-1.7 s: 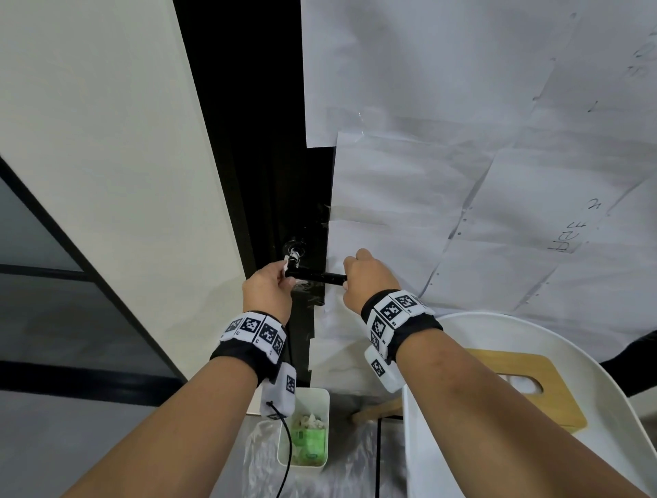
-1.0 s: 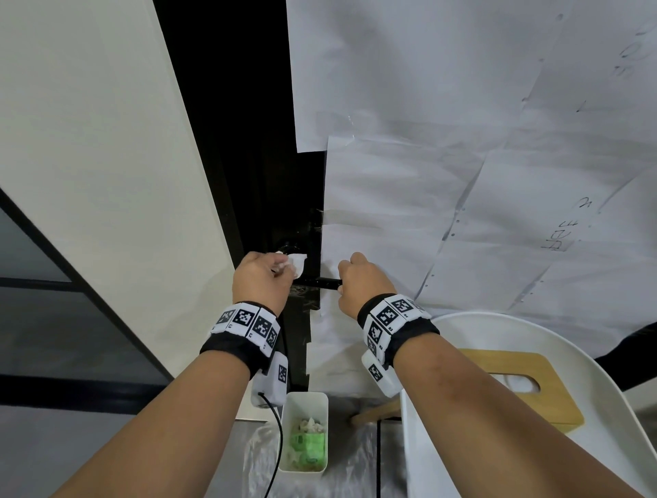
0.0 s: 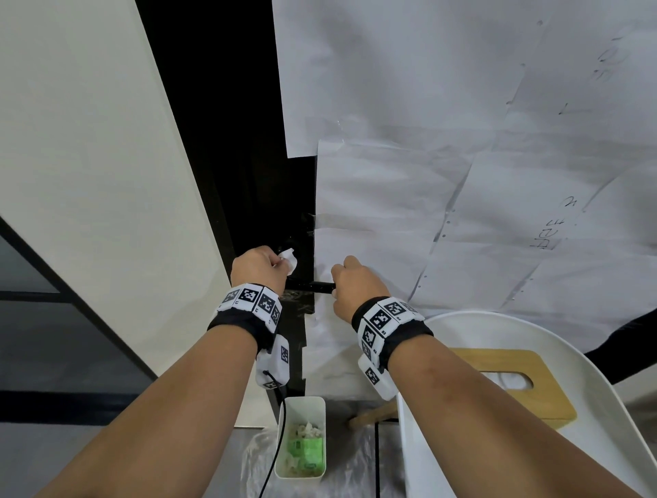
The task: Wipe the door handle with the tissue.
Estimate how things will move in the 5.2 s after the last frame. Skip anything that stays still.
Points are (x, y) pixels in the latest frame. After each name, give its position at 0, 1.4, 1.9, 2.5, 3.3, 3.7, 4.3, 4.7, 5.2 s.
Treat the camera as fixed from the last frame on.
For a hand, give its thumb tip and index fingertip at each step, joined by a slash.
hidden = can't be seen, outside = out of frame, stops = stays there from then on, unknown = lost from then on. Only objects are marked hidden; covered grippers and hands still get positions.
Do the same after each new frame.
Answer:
left hand: (286, 257)/(279, 266) (274, 258)/(274, 259) (281, 260)/(281, 265) (273, 267)/(274, 271) (293, 267)/(274, 255) (283, 257)/(274, 258) (279, 259)/(268, 261) (264, 253)/(264, 252) (287, 254)/(284, 258)

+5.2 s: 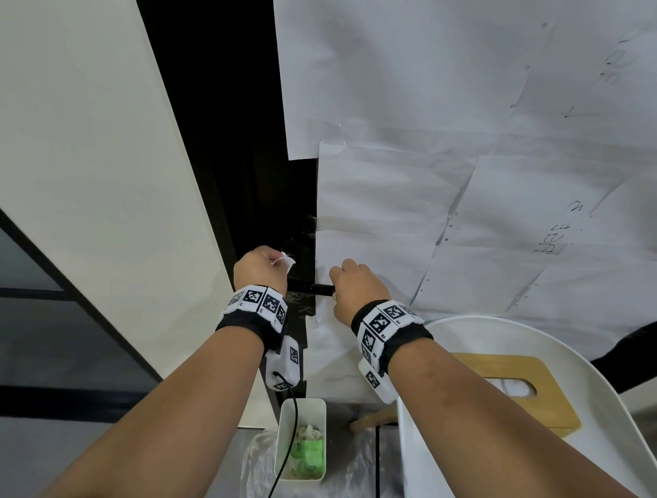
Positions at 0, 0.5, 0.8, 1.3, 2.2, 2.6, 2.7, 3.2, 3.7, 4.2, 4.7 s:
crumpled white tissue: (285, 261) (294, 270) (290, 267) (289, 266) (285, 268) (279, 271) (278, 269) (286, 271) (286, 262) (289, 282) (286, 283)
left hand: (288, 256)/(285, 260) (285, 262)/(289, 261) (285, 260)/(282, 258) (289, 266)/(280, 265) (274, 264)/(269, 271) (266, 272)/(272, 278) (272, 272)/(272, 277) (278, 279)/(283, 274) (277, 261)/(279, 273) (285, 265)/(278, 281) (284, 267)/(278, 287)

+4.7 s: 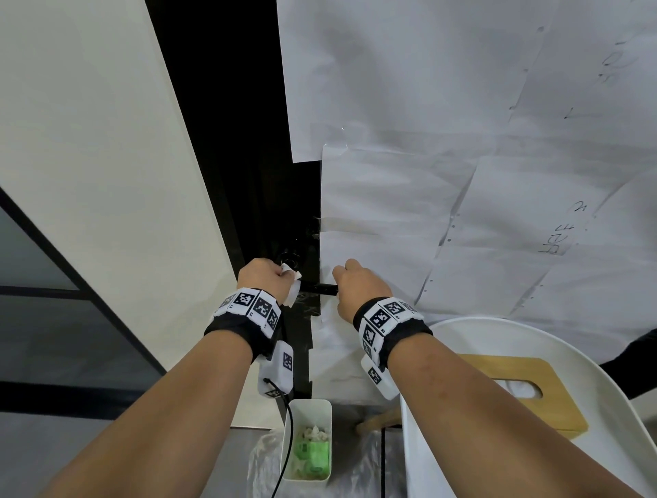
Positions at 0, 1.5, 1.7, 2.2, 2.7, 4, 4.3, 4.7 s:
crumpled white tissue: (292, 282) (293, 274) (295, 276) (287, 264) (278, 272) (297, 276) (314, 280) (305, 283)
left hand: (289, 267)/(283, 286) (281, 281)/(292, 266) (283, 280)/(296, 272) (285, 267)/(282, 276) (286, 266)/(285, 289) (286, 283)/(286, 270) (302, 285)/(305, 274) (293, 284)/(292, 272)
right hand: (349, 294)/(342, 285) (348, 293)/(342, 285) (348, 293)/(343, 283) (351, 294)/(343, 285) (347, 294)/(342, 286) (346, 293)/(343, 284) (345, 288)/(343, 282) (301, 280)/(311, 273)

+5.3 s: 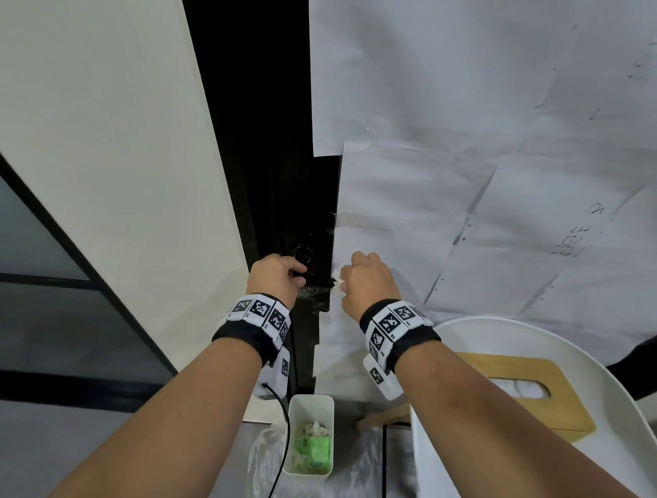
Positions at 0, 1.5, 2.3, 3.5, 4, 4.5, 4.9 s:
crumpled white tissue: (340, 282) (350, 315) (314, 276) (353, 287) (348, 281) (357, 279) (320, 275)
left hand: (301, 276)/(304, 268) (301, 275)/(302, 268) (301, 277)/(303, 269) (300, 276)/(302, 269) (301, 275)/(301, 267) (351, 280)/(353, 281) (315, 293)/(318, 281)
right hand: (347, 285)/(345, 282) (357, 304)/(362, 318) (330, 287)/(327, 287) (367, 288)/(364, 288) (373, 293)/(360, 295) (375, 284)/(367, 276) (358, 282)/(355, 281)

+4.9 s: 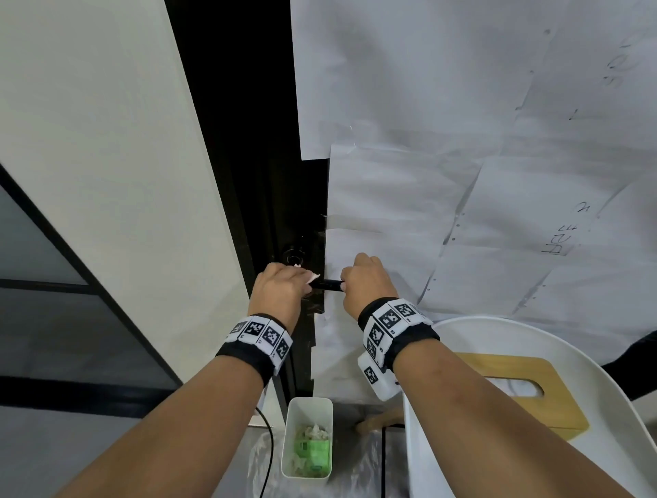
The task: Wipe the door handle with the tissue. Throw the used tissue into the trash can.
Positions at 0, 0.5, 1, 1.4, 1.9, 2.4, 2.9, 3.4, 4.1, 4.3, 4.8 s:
crumpled white tissue: (312, 276) (295, 264) (296, 275) (298, 276) (305, 282) (317, 283) (313, 286) (334, 288) (362, 301) (355, 315) (306, 371)
left hand: (308, 294)/(310, 282) (284, 277)/(299, 258) (291, 262)/(294, 282) (290, 262)/(295, 275) (292, 286)/(300, 274) (305, 293)/(315, 281) (304, 281)/(306, 274) (329, 282)/(331, 281) (357, 297)/(355, 294) (349, 311)/(348, 307) (296, 370)/(298, 366)
right hand: (349, 282)/(347, 282) (346, 285)/(343, 283) (349, 286)/(344, 281) (347, 286)/(342, 280) (348, 284)/(343, 281) (348, 282)/(344, 282) (318, 283)/(321, 276) (348, 287)/(342, 282) (377, 306)/(374, 304) (370, 321)/(365, 316) (321, 376)/(315, 367)

